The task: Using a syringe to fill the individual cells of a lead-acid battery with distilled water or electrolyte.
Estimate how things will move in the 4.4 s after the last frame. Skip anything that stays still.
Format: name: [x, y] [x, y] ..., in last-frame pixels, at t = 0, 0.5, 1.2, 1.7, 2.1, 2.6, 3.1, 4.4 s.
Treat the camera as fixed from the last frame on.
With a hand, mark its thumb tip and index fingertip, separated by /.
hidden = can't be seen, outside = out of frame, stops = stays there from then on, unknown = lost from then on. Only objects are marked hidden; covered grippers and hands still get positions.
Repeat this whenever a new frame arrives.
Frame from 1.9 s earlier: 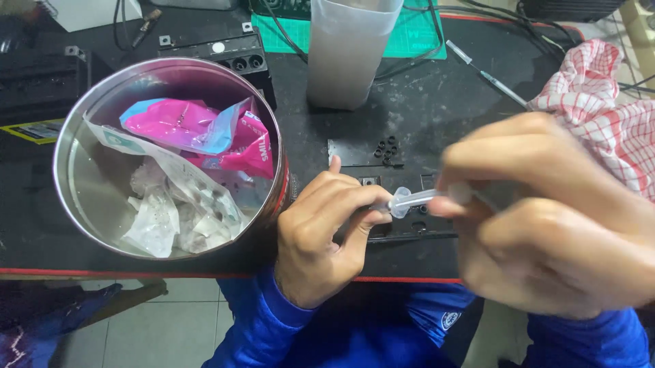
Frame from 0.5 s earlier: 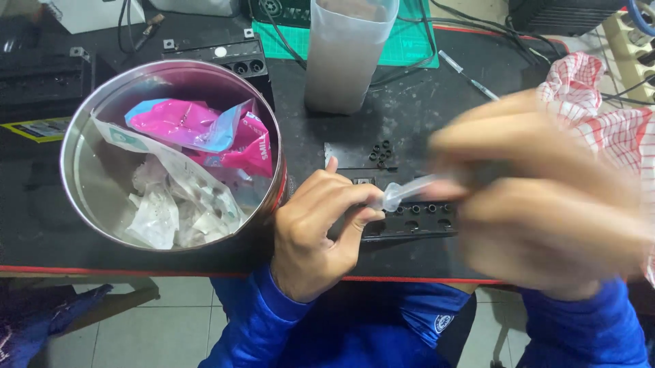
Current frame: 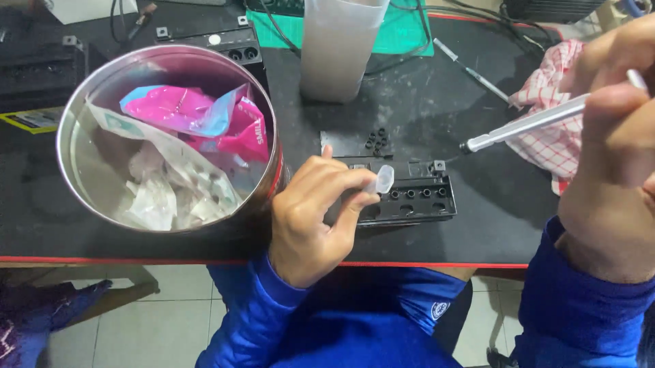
white syringe plunger: [548, 116] [460, 134] [426, 155] [412, 157] [391, 172] [401, 174] [397, 169] [406, 164]
left hand: [371, 187]/[370, 184] [347, 204]/[369, 170] [380, 188]/[376, 177] [379, 188]/[375, 179] [378, 186]/[377, 178] [377, 186]/[375, 179] [378, 187]/[374, 179] [377, 190]/[369, 188]
right hand: [634, 65]/[591, 108] [478, 106]/[546, 74] [439, 135]/[441, 117] [415, 135]/[433, 121] [412, 149]/[416, 154] [422, 146]/[432, 151] [423, 145]/[429, 153] [443, 151]/[360, 134]

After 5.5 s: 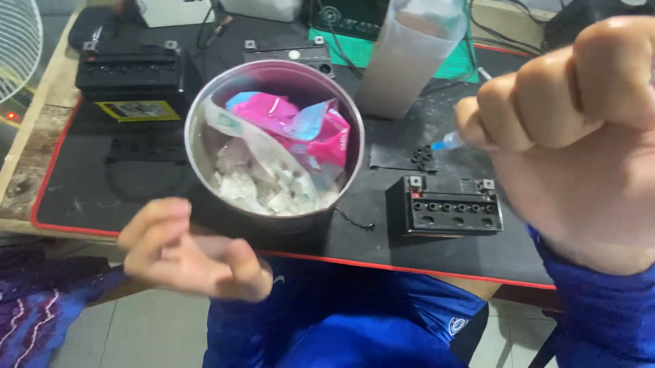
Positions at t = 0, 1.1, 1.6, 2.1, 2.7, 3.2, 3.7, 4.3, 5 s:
clear syringe with blue needle hub: [456, 140] [314, 126] [299, 141] [312, 132] [324, 123] [281, 138] [298, 122] [325, 97] [303, 127]
white syringe plunger: hidden [332, 122] [307, 140] [318, 131] [328, 123] [341, 85] [336, 90] [328, 96] [315, 114]
brown Nabati tin with wrappers inside: [274, 143] [255, 140] [270, 143] [270, 144] [261, 143] [256, 141] stops
left hand: [231, 239]/[178, 229] [212, 210]/[184, 110] [284, 230]/[167, 139] [288, 231]/[168, 141] [289, 228]/[154, 141] [277, 228]/[182, 161] [276, 229]/[178, 157] [279, 230]/[178, 160] [280, 230]/[178, 153]
right hand: [607, 96]/[617, 115] [306, 102]/[368, 127] [286, 135]/[348, 147] [298, 138]/[311, 153] [334, 121]/[307, 146] [335, 94]/[335, 121] [312, 122]/[319, 132] [317, 101]/[305, 134] [321, 120]/[293, 119]

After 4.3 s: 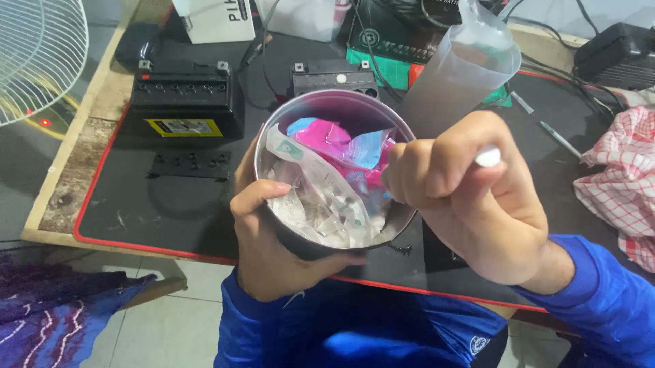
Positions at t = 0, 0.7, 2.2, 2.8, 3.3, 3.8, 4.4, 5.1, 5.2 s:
clear syringe with blue needle hub: [483, 158] [429, 175] [471, 180] [490, 169] [501, 162] [533, 156] [548, 153] hidden hidden
white syringe plunger: [488, 157] [447, 164] [478, 179] [534, 151] [579, 128] hidden hidden hidden hidden
brown Nabati tin with wrappers inside: [336, 172] [336, 172] [336, 173] [337, 175] [342, 172] [330, 153] [299, 157] [279, 170] [279, 170]
left hand: [364, 262]/[281, 191] [365, 261]/[283, 185] [362, 261]/[282, 185] [365, 262]/[285, 184] [366, 258]/[280, 197] [376, 223]/[279, 202] [351, 223]/[244, 213] [482, 308]/[443, 295] [499, 287]/[469, 251]
right hand: [485, 165]/[444, 186] [462, 174]/[411, 163] [475, 191]/[438, 204] [471, 194]/[461, 200] [593, 157]/[548, 129] unknown

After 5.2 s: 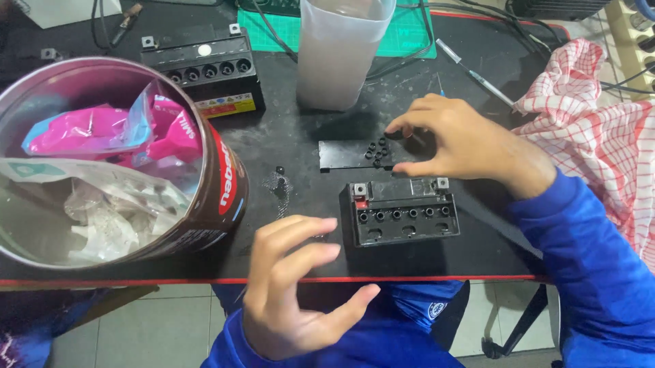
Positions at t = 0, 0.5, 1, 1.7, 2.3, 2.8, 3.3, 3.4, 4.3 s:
clear syringe with blue needle hub: hidden hidden hidden [497, 93] [497, 93] [497, 93] [479, 107] [486, 101] [384, 147]
white syringe plunger: hidden hidden hidden hidden [496, 134] [496, 134] [470, 138] [463, 140] [415, 147]
small black lead-acid battery: [402, 211] [402, 211] [400, 216] [392, 202] [404, 181] [438, 187] stops
flat black battery cover with rubber caps: [355, 154] [358, 153] [385, 136] [410, 120] stops
left hand: [376, 285]/[328, 253] [390, 254]/[358, 177] [386, 243]/[361, 170] [382, 227]/[366, 162] [390, 209]/[383, 137] [413, 209]/[418, 133] [424, 226]/[398, 139] [410, 225]/[384, 144] [342, 261]/[333, 250]
right hand: [396, 172]/[391, 136] [394, 167]/[391, 135] [419, 156]/[421, 126] [436, 151]/[448, 119] [422, 214]/[435, 144] [458, 223]/[472, 152] [476, 124]/[478, 111] [486, 120]/[484, 102] [402, 133]/[388, 127]

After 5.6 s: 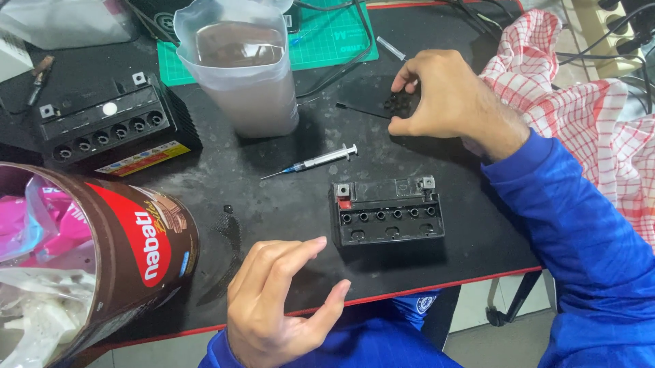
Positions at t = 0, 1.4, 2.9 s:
small black lead-acid battery: [388, 212] [388, 212] [440, 166]
flat black battery cover with rubber caps: [372, 100] [384, 220] [438, 167]
left hand: [345, 272]/[318, 245] [360, 269]/[313, 190] [413, 268]/[380, 214]
right hand: [394, 121]/[399, 95] [422, 238]/[409, 200] [440, 212]/[472, 132]

